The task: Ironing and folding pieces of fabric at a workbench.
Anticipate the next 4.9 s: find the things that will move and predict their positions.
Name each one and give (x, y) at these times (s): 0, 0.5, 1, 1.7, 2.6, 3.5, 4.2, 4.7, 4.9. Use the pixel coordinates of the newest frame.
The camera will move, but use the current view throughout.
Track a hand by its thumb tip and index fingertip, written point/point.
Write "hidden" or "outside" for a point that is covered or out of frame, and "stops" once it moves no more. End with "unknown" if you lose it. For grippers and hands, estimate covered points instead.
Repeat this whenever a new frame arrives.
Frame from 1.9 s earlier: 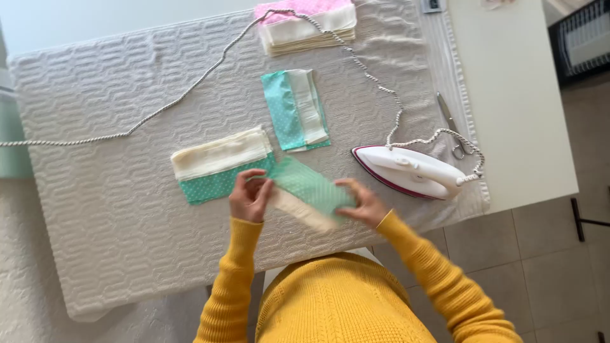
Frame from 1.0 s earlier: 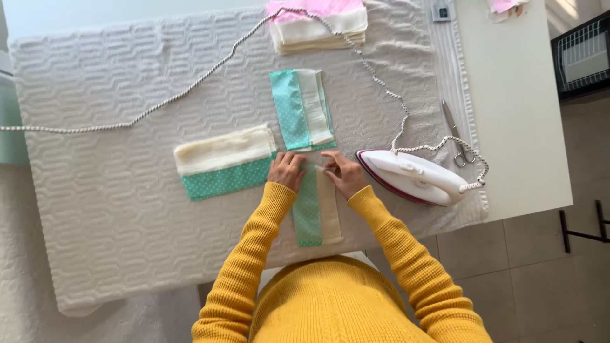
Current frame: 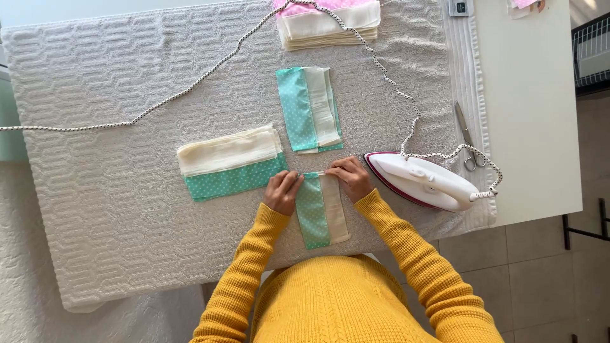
white and magenta clothes iron: (421, 181) (421, 181) (417, 180) (377, 169) (362, 169) (340, 171) (367, 174) (370, 172) (346, 177)
left hand: (293, 186)/(300, 177) (319, 197)/(319, 173) (317, 197)/(316, 174) (317, 197)/(318, 174) (293, 184)/(291, 176) (269, 197)/(271, 187) (295, 196)/(293, 177) (292, 196)/(291, 178) (289, 194)/(282, 185)
right hand: (332, 174)/(329, 170) (333, 174)/(329, 170) (406, 174)/(406, 164) (362, 184)/(379, 165) (346, 185)/(364, 169) (321, 187)/(341, 174) (349, 185)/(369, 172) (354, 181)/(374, 169) (326, 187)/(347, 176)

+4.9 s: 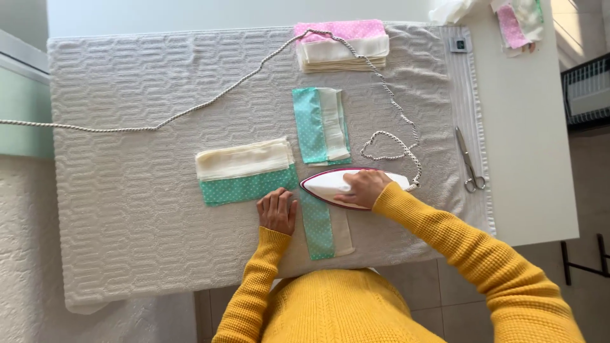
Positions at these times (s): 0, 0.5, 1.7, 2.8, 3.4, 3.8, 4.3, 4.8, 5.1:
white and magenta clothes iron: (353, 188) (361, 189) (420, 195) (420, 195) (420, 195) (420, 195) (406, 195) (382, 194) (376, 194)
left hand: (297, 202)/(291, 193) (299, 202)/(298, 190) (322, 186)/(318, 181) (321, 191)/(326, 184) (323, 200)/(333, 184) (330, 202)/(336, 183) (327, 200)/(336, 183) (327, 200)/(328, 184) (330, 203)/(328, 184)
right hand: (334, 197)/(354, 187) (343, 196)/(364, 188) (342, 187)/(339, 173) (340, 189)/(341, 183) (345, 189)/(342, 184) (387, 186)/(381, 180) (396, 193)/(412, 182) (370, 200)/(387, 190) (363, 199)/(382, 190)

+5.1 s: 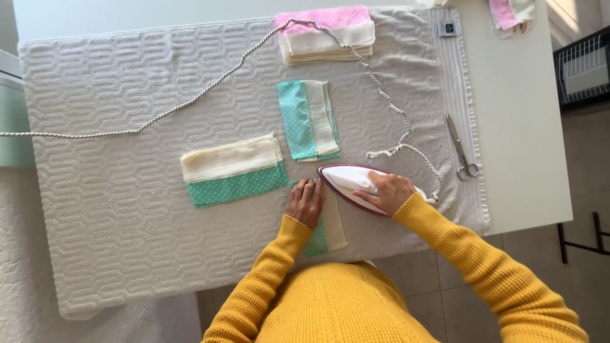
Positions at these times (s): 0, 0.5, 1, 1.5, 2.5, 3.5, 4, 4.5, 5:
white and magenta clothes iron: (368, 188) (381, 189) (355, 184) (340, 185) (406, 183) stops
teal polka-dot and cream fabric piece: (322, 216) (323, 217) (324, 217) (320, 217) (321, 216) (308, 113) stops
left hand: (323, 199)/(319, 180) (311, 200)/(304, 182) (306, 204)/(299, 187) (271, 192)/(274, 183) (314, 190)/(308, 187) (259, 172)/(257, 167) (280, 183)/(266, 168) (269, 173)/(266, 171) (267, 183)/(265, 167)
right hand: (355, 194)/(374, 184) (365, 194)/(382, 183) (342, 193)/(362, 181) (325, 194)/(343, 182) (322, 190)/(318, 166) (273, 141)/(276, 141) (285, 165)/(285, 159) (287, 164)/(286, 156) (286, 172)/(286, 164)

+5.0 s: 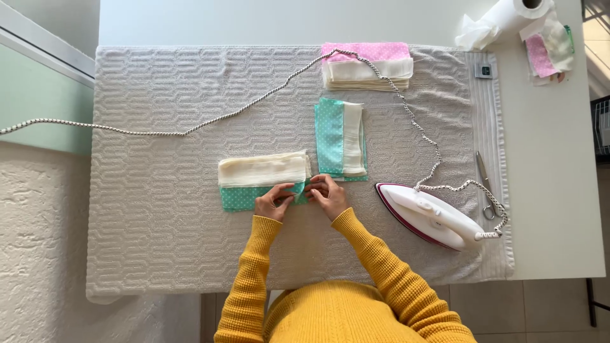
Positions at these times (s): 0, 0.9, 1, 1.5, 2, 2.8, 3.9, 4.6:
teal polka-dot and cream fabric piece: (265, 181) (265, 181) (265, 184) (329, 247) (338, 234) stops
left hand: (292, 198)/(292, 182) (292, 198)/(288, 194) (275, 193)/(273, 191) (301, 228)/(295, 223) (311, 189)/(312, 187) (321, 204)/(326, 198) (315, 205)/(320, 197) (338, 220)/(333, 198)
right hand: (312, 189)/(312, 182) (306, 197)/(310, 180) (306, 197)/(310, 175) (345, 253)/(345, 241) (344, 200)/(347, 194) (354, 204)/(349, 198) (339, 198)/(341, 195) (342, 198)/(340, 193)

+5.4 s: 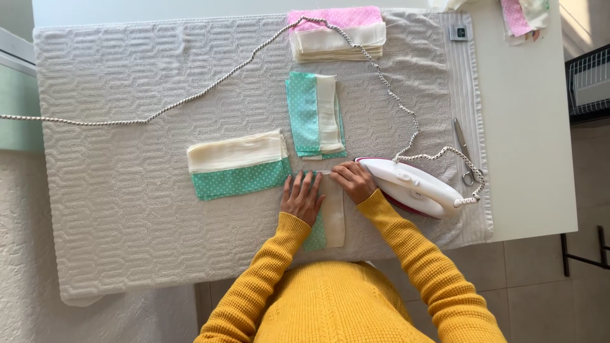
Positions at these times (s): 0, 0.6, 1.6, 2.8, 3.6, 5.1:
white and magenta clothes iron: (411, 188) (411, 188) (406, 184) (370, 175) (347, 173) (414, 181)
left hand: (324, 196)/(318, 174) (333, 194)/(329, 170) (338, 196)/(333, 170) (328, 197)/(311, 172) (306, 200)/(291, 185) (311, 246)/(298, 239)
right hand: (338, 178)/(333, 173) (346, 174)/(340, 167) (396, 181)/(406, 165) (360, 183)/(373, 167) (334, 181)/(351, 169) (368, 230)/(369, 221)

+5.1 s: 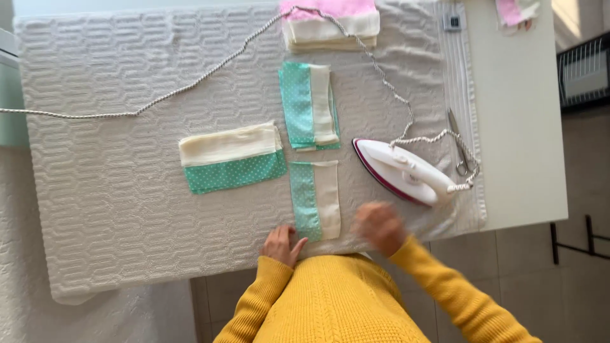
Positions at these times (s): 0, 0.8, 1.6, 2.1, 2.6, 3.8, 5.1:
white and magenta clothes iron: (405, 171) (405, 171) (405, 171) (405, 171) (405, 171) (349, 173) (341, 175)
teal polka-dot and cream fabric piece: (315, 200) (315, 208) (313, 209) (314, 209) (314, 210) stops
left hand: (304, 240)/(291, 233) (300, 224)/(291, 223) (291, 181)/(295, 169) (290, 180)/(295, 172) (291, 182)/(304, 169) (283, 189)/(289, 175) (271, 194)/(275, 186)
right hand: (361, 222)/(362, 213) (331, 237)/(332, 228) (323, 180)/(313, 168) (323, 181)/(313, 169) (325, 181)/(313, 170) (337, 182)/(353, 167) (330, 182)/(342, 166)

